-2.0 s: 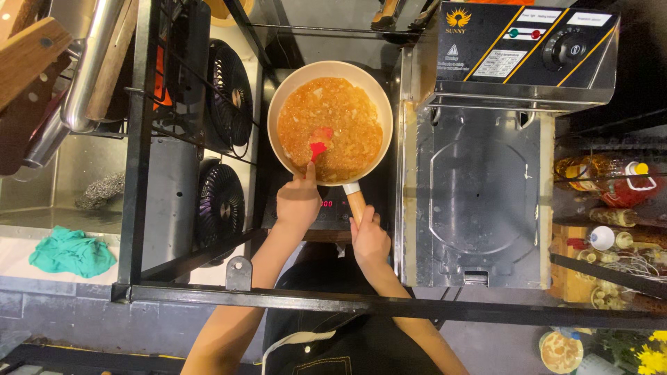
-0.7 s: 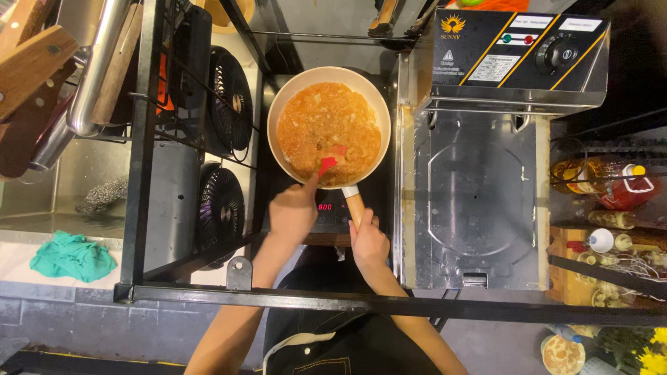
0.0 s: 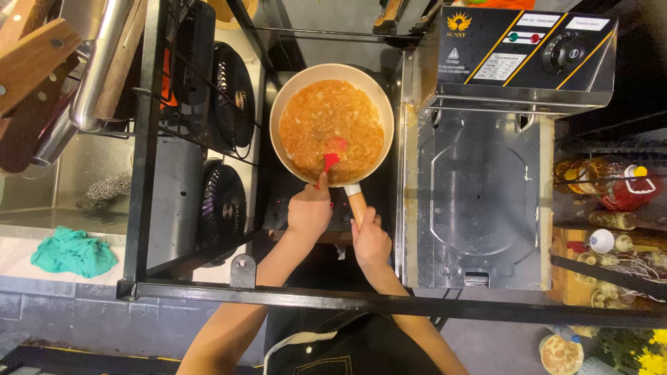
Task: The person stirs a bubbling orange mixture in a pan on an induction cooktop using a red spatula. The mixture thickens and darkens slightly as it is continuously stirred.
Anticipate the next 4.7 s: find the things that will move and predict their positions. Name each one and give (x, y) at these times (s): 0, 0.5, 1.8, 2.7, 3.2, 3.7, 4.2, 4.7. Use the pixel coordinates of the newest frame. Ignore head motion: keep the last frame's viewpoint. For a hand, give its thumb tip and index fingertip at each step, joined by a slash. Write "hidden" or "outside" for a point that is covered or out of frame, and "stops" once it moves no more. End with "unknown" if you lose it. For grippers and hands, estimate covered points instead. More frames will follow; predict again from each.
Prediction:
red silicone spatula: (328, 165) (319, 156) (319, 160) (320, 158) (315, 149) stops
left hand: (322, 202)/(320, 172) (306, 175)/(312, 165) (303, 190)/(310, 166) (310, 191)/(313, 165) (307, 167)/(309, 157) (303, 174)/(308, 158) (312, 172)/(312, 150) (313, 173)/(312, 151)

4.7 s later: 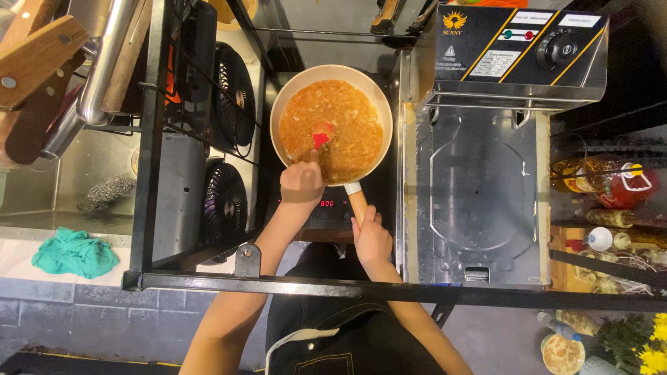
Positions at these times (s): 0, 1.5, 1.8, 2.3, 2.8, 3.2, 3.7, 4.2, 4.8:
left hand: (313, 171)/(312, 149) (300, 148)/(304, 141) (303, 183)/(306, 161) (323, 176)/(321, 176) (323, 168)/(322, 151) (328, 169)/(323, 164) (297, 165)/(294, 154) (299, 177)/(299, 172) (313, 178)/(312, 165)

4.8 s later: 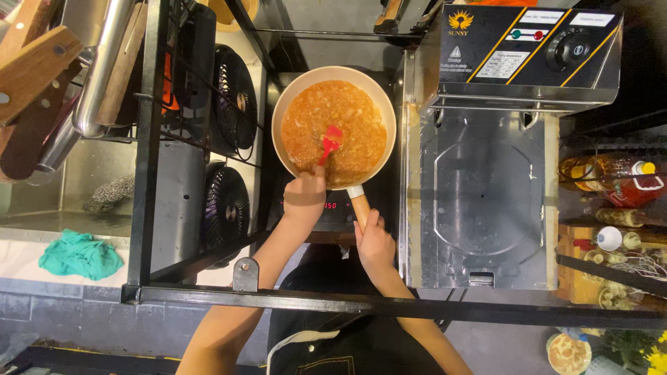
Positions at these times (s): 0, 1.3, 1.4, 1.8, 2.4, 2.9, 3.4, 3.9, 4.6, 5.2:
red silicone spatula: (326, 153) (323, 152) (327, 148) (330, 140) (316, 148) (321, 128) (334, 152) (347, 144) (340, 148) (357, 149)
left hand: (315, 181)/(314, 167) (310, 177)/(311, 159) (316, 172)/(316, 158) (326, 164)/(325, 164) (311, 172)/(309, 176) (307, 150)/(309, 148) (314, 169)/(315, 170) (331, 149)/(331, 149) (320, 167)/(321, 169) (343, 170)/(343, 169)

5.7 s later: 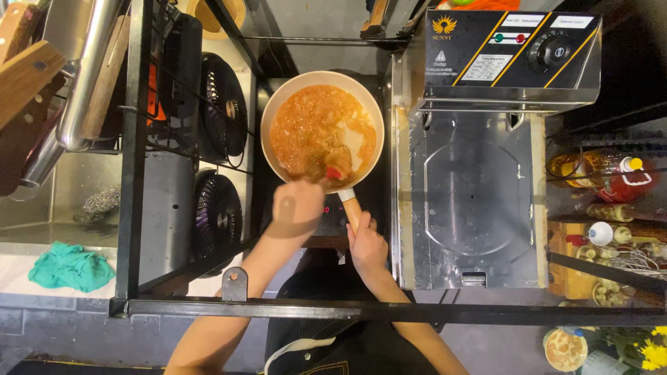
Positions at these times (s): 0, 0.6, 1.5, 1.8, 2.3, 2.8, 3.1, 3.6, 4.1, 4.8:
red silicone spatula: (330, 174) (341, 128) (298, 169) (322, 145) (318, 151) (311, 162) (314, 181) (317, 152) (294, 173) (360, 157)
left hand: (314, 192)/(319, 186) (333, 153)/(331, 153) (282, 184)/(288, 180) (308, 170)/(309, 170) (301, 166)/(308, 163) (316, 157)/(314, 162) (317, 177)/(313, 191) (320, 141)/(321, 150) (289, 156)/(295, 170) (370, 140)/(368, 144)

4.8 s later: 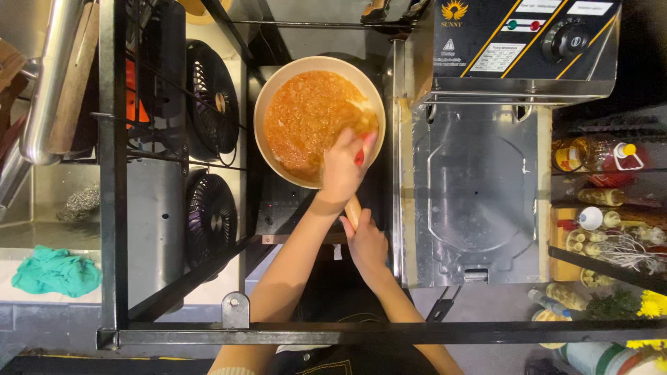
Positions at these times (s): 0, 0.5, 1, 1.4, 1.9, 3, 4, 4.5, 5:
red silicone spatula: (361, 153) (293, 137) (308, 164) (290, 160) (336, 174) (296, 169) (321, 174) (358, 140) (316, 125)
left hand: (372, 135)/(369, 140) (269, 123)/(287, 142) (309, 154)/(311, 167) (283, 146)/(284, 145) (332, 162)/(333, 152) (298, 165)/(282, 160) (295, 189)/(307, 183) (344, 157)/(352, 145) (302, 149)/(307, 137)

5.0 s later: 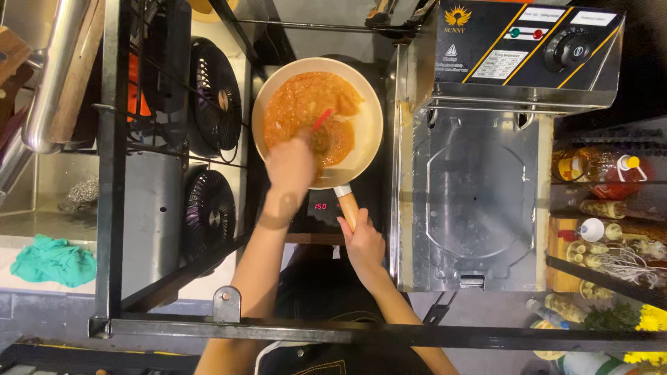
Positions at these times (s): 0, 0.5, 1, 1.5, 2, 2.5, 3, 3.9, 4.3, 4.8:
red silicone spatula: (318, 124) (321, 131) (331, 141) (319, 130) (314, 147) (304, 130) (307, 150) (285, 132) (292, 130) (293, 106)
left hand: (303, 148)/(309, 135) (304, 157)/(304, 159) (320, 160)/(322, 142) (303, 151)/(304, 141) (296, 167)/(300, 158) (289, 165)/(294, 143) (297, 169)/(298, 145) (275, 155)/(277, 154) (283, 151)/(282, 148) (283, 138)/(282, 140)

